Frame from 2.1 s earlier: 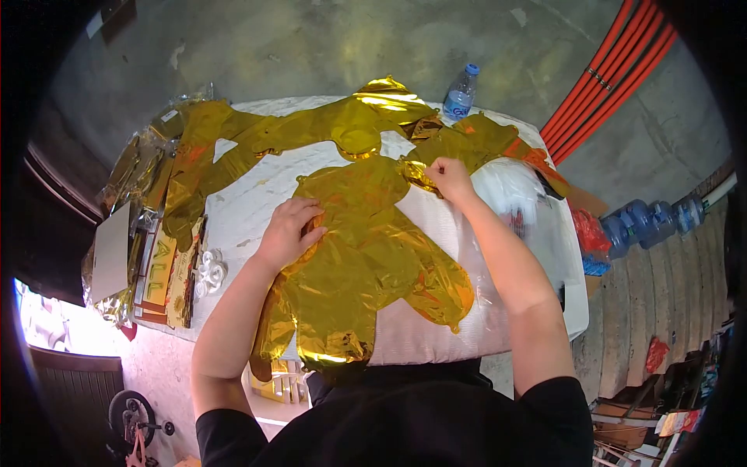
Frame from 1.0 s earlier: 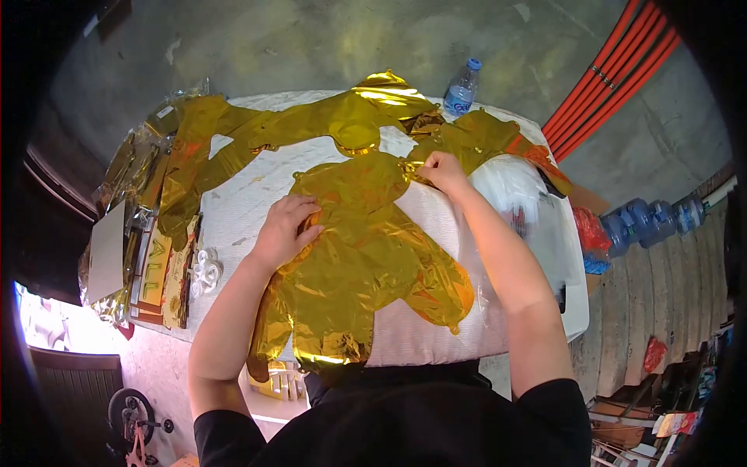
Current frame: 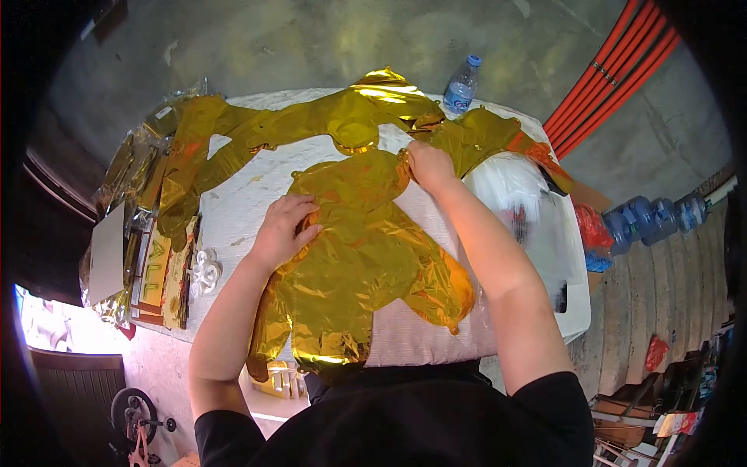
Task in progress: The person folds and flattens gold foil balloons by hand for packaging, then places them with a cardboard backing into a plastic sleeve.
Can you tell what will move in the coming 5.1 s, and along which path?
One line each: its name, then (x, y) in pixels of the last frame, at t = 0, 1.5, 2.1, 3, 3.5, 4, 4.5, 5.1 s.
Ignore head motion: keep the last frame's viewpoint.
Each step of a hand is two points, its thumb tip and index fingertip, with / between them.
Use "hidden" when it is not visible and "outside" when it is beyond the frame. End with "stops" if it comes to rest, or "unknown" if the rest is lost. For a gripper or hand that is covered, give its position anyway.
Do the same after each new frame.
large gold foil balloon: (350, 257) (349, 256) (350, 256) (344, 255) (308, 296) (302, 291) (301, 292) (281, 293)
angled gold foil balloon: (487, 132) (487, 132) (492, 112) (578, 48) (326, 178) (336, 232) (341, 232) (339, 240)
left hand: (315, 229)/(314, 209) (315, 228)/(314, 209) (316, 229)/(314, 209) (315, 228)/(314, 207) (315, 230)/(315, 210) (304, 229)/(309, 212) (305, 229)/(310, 210) (291, 218)/(289, 206)
right hand: (413, 155)/(415, 154) (436, 145)/(440, 149) (514, 90)/(514, 91) (597, 5)/outside (380, 261)/(368, 257) (386, 323)/(376, 316) (355, 306)/(340, 268) (332, 303)/(320, 256)

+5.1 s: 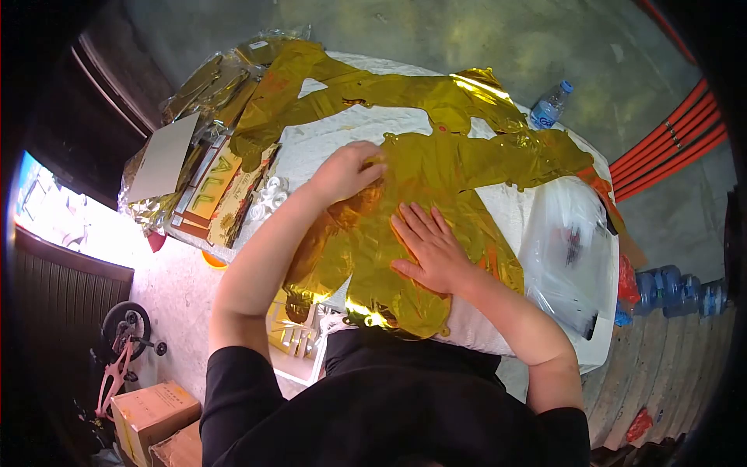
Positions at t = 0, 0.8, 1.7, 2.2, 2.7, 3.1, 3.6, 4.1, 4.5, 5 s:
large gold foil balloon: (348, 239) (351, 253) (359, 245) (354, 248) (344, 240) (344, 242) (346, 235) (343, 232) (339, 232) (334, 233)
left hand: (381, 171)/(380, 160) (360, 230)/(364, 210) (370, 211)/(376, 198) (371, 211)/(377, 196) (346, 321)/(339, 316) (368, 322)/(371, 327) (368, 314)/(368, 323) (363, 314)/(360, 326) stops
right hand: (395, 263)/(397, 215) (378, 276)/(378, 226) (387, 267)/(392, 217) (379, 265)/(386, 216) (379, 263)/(386, 215) (376, 262)/(384, 213) (369, 262)/(378, 214) (367, 262)/(378, 214) unknown

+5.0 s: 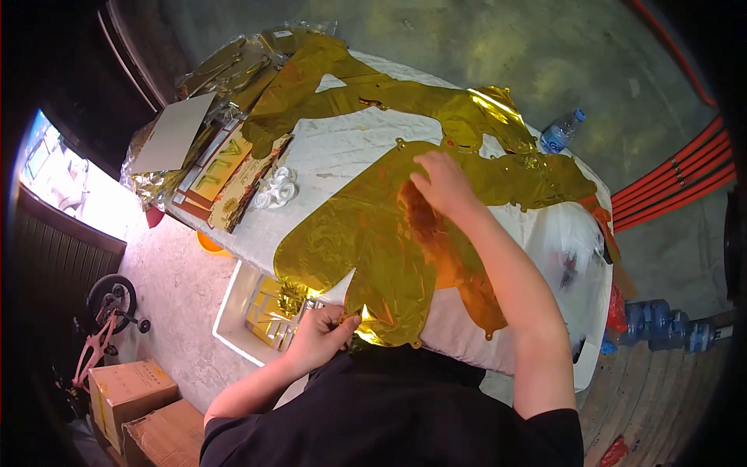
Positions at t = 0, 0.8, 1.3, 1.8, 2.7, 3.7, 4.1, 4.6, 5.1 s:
large gold foil balloon: (344, 230) (344, 230) (344, 230) (344, 230) (339, 233) (342, 229) (343, 230) (362, 227) (407, 239)
angled gold foil balloon: (414, 216) (409, 214) (410, 218) (409, 214) (412, 216) (415, 211) (416, 213) (416, 213) (435, 211)
left hand: (357, 320)/(355, 329) (357, 319)/(344, 336) (360, 319)/(346, 337) (361, 313)/(352, 332) (365, 313)/(358, 331) (357, 322)/(352, 334) (340, 305)/(331, 313) (360, 236)/(362, 227) (443, 184)/(448, 176)
right hand: (412, 179)/(416, 163) (415, 155)/(418, 145) (420, 148)/(421, 149) (417, 146)/(419, 144) (382, 229)/(392, 189) stops

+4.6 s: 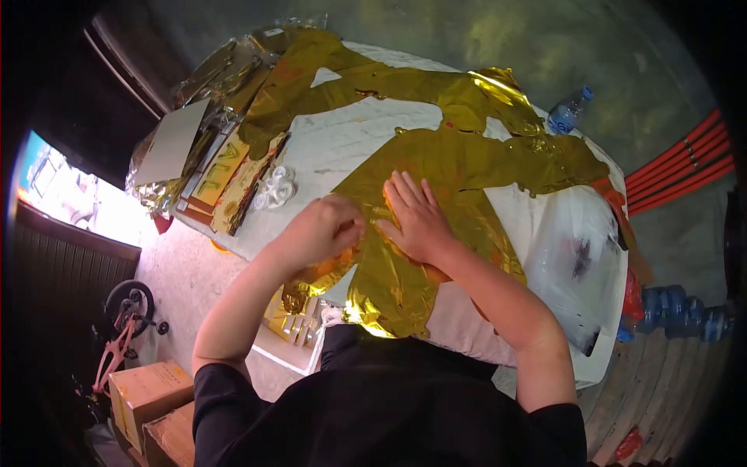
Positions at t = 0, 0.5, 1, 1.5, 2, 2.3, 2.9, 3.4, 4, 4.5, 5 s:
large gold foil balloon: (362, 222) (410, 231) (419, 223) (404, 221) (405, 220) (391, 229) (375, 233) (385, 229) (412, 227) (422, 226) (420, 226)
angled gold foil balloon: (418, 204) (439, 201) (446, 194) (435, 194) (432, 194) (420, 205) (412, 206) (418, 203) (439, 202) stops
left hand: (359, 231)/(360, 222) (446, 172)/(451, 164) (446, 171)/(454, 160) (449, 173)/(454, 162) (427, 172)/(432, 162) (370, 205)/(377, 195) (358, 245)/(363, 231) (359, 242)/(365, 227) (445, 182)/(451, 178) stops
right hand: (381, 222)/(390, 182) (379, 223)/(391, 183) (386, 224)/(394, 188) (425, 245)/(434, 207) (426, 244)/(435, 206) (426, 244)/(434, 206) (427, 244)/(432, 204) (425, 244)/(434, 204) (424, 245)/(434, 205) (483, 229)/(497, 200) (496, 241)/(503, 215)

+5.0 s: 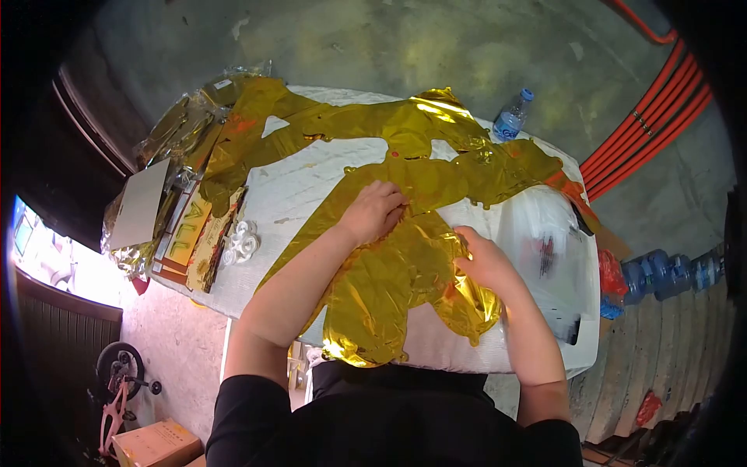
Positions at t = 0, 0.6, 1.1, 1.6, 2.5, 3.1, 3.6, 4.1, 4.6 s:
large gold foil balloon: (379, 259) (372, 261) (363, 262) (358, 269) (359, 266) stops
angled gold foil balloon: (397, 233) (387, 233) (382, 238) (378, 245) (381, 245) (382, 231) stops
left hand: (397, 214)/(404, 203) (394, 214)/(400, 203) (389, 209)/(394, 203) (385, 215)/(386, 207) (388, 210)/(388, 206) (372, 181)/(375, 172) (406, 188)/(404, 173) (406, 188)/(407, 169) (405, 187)/(409, 169)
right hand: (456, 258)/(460, 232) (393, 247)/(382, 204) (413, 253)/(412, 220) (373, 290)/(389, 238) (375, 282)/(383, 238) (374, 284)/(382, 240) unknown

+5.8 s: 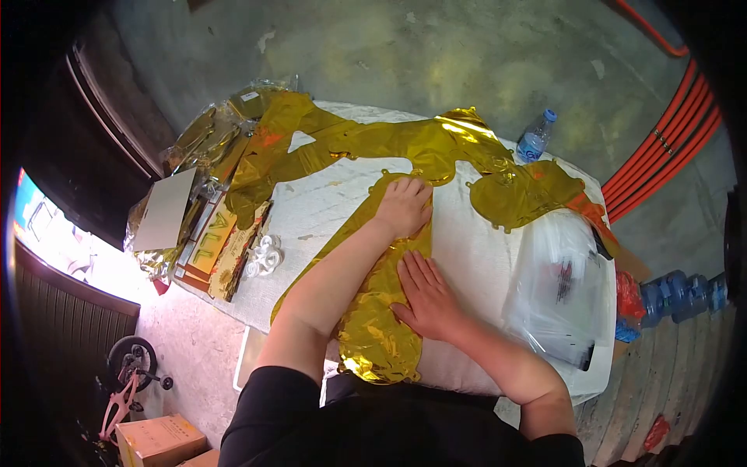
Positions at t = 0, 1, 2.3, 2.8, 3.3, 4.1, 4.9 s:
large gold foil balloon: (382, 280) (381, 278) (372, 280) (361, 288) (368, 291) (386, 288) (387, 287)
angled gold foil balloon: (402, 251) (399, 249) (394, 250) (389, 260) (389, 261) hidden hidden
left hand: (429, 208)/(430, 188) (429, 210)/(430, 190) (367, 249)/(366, 234) (276, 328)/(262, 327) (293, 336)/(278, 314) (348, 315)/(346, 289) (371, 301)/(370, 255)
right hand: (394, 305)/(404, 262) (389, 291)/(401, 250) (388, 291)/(401, 249) (387, 291)/(399, 249) (387, 290)/(400, 249) (406, 280)/(400, 250) (409, 279)/(400, 249)

